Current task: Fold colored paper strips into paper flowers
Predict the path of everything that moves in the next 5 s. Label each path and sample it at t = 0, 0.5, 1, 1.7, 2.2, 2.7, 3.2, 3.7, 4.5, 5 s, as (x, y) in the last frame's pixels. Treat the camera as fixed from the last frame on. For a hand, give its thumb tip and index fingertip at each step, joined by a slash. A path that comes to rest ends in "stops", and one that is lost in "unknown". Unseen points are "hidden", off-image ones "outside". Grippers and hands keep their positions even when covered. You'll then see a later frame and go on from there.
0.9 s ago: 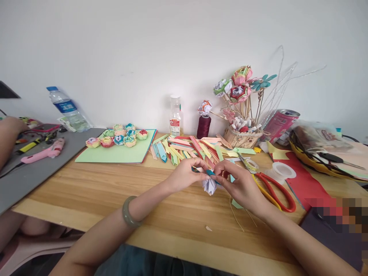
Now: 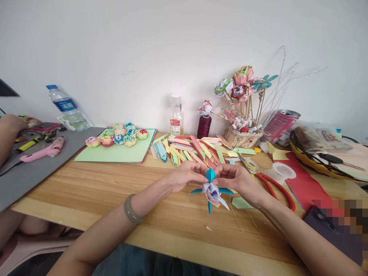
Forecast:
blue and white paper flower: (211, 189) (211, 190) (210, 189) (210, 184) (209, 184) (206, 184) (206, 184) (207, 185) (211, 165) (211, 166)
left hand: (210, 183)/(211, 177) (212, 182)/(211, 177) (211, 181)/(211, 176) (211, 177)/(210, 171) (210, 178)/(209, 172) (207, 178)/(207, 174) (203, 176)/(204, 175) (209, 171)/(205, 173) stops
right hand: (212, 183)/(214, 178) (212, 185)/(210, 184) (211, 184)/(213, 183) (211, 179)/(212, 178) (210, 177)/(210, 177) (208, 177)/(208, 177) (206, 177)/(208, 179) (213, 175)/(212, 177) (216, 171)/(216, 172) (217, 169)/(217, 173)

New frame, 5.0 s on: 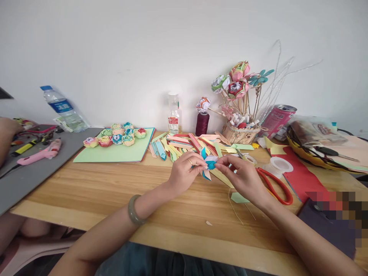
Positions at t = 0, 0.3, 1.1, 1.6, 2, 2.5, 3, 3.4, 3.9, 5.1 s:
blue and white paper flower: (210, 163) (210, 165) (211, 164) (210, 170) (205, 164) (214, 170) (208, 174) (207, 174) (208, 174) (210, 182)
left hand: (206, 166)/(207, 167) (204, 164)/(203, 166) (202, 163)/(202, 163) (200, 166)/(205, 170) (197, 155)/(194, 156) (206, 162)/(201, 161) (209, 170)/(210, 164) (208, 169)/(208, 164) (208, 169)/(207, 167) (212, 175)/(208, 170)
right hand: (216, 165)/(216, 169) (217, 163)/(217, 168) (219, 163)/(219, 168) (216, 168)/(212, 160) (223, 162)/(217, 164) (217, 162)/(215, 162) (213, 168)/(208, 162) (212, 168)/(209, 164) (213, 169)/(215, 170) (211, 179)/(214, 171)

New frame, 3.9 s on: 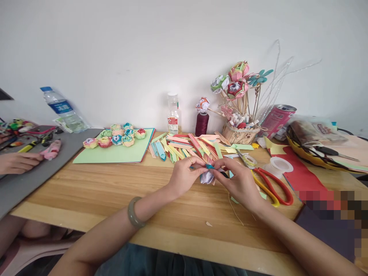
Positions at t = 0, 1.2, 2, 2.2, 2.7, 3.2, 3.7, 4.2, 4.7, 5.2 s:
blue and white paper flower: (208, 175) (209, 182) (210, 182) (208, 180) (207, 182) (206, 182) (206, 184) (206, 183) (207, 181) (207, 170)
left hand: (208, 170)/(206, 167) (212, 175)/(207, 171) (210, 178)/(208, 173) (209, 175)/(207, 171) (209, 175)/(206, 171) (208, 176)/(204, 171) (207, 177)/(205, 173) (206, 175)/(204, 171) (205, 171)/(204, 170) (204, 161)/(203, 162)
right hand: (213, 170)/(214, 171) (211, 179)/(214, 171) (208, 175)/(210, 173) (208, 173)/(208, 172) (207, 174)/(210, 174) (206, 175)/(209, 177) (206, 176)/(208, 177) (208, 177)/(210, 178) (211, 173)/(211, 176) (219, 165)/(220, 165)

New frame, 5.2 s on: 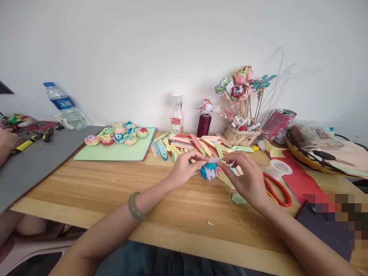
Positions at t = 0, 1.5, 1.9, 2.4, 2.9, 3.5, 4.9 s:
blue and white paper flower: (210, 170) (205, 162) (206, 162) (212, 164) (210, 169) (213, 171) (214, 174)
left hand: (207, 162)/(206, 162) (201, 155)/(197, 161) (201, 153)/(196, 158) (205, 156)/(201, 158) (207, 159)/(206, 161) (208, 165)/(211, 166) (208, 166)/(211, 168)
right hand: (222, 165)/(222, 166) (209, 170)/(212, 178) (211, 171)/(214, 180) (225, 159)/(220, 154) (215, 170)/(212, 168) (221, 171)/(218, 164) (218, 172)/(223, 169)

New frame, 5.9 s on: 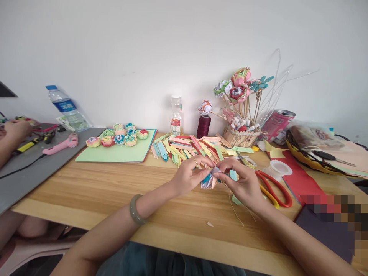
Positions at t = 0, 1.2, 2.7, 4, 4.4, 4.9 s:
right hand: (215, 173)/(219, 175) (212, 172)/(214, 177) (212, 169)/(213, 173) (210, 172)/(211, 173) (210, 172)/(213, 173) (211, 173)/(214, 173)

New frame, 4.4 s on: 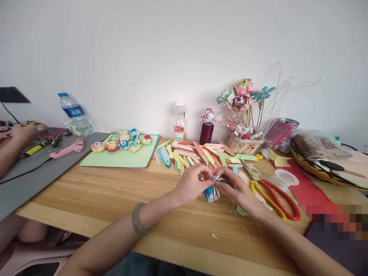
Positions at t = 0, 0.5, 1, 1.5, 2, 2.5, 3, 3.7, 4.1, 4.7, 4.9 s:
left hand: (215, 182)/(211, 179) (215, 182)/(212, 179) (215, 185)/(213, 181) (215, 183)/(212, 179) (211, 182)/(211, 179) (211, 181)/(211, 179) (215, 190)/(210, 182) (218, 189)/(212, 181) (215, 190)/(211, 184) stops
right hand: (213, 180)/(216, 181) (214, 181)/(217, 182) (213, 183)/(217, 183) (214, 182)/(213, 181) (213, 182)/(211, 180) (211, 181)/(212, 179) (210, 186)/(215, 185) (213, 184)/(216, 185) (211, 188)/(213, 186) stops

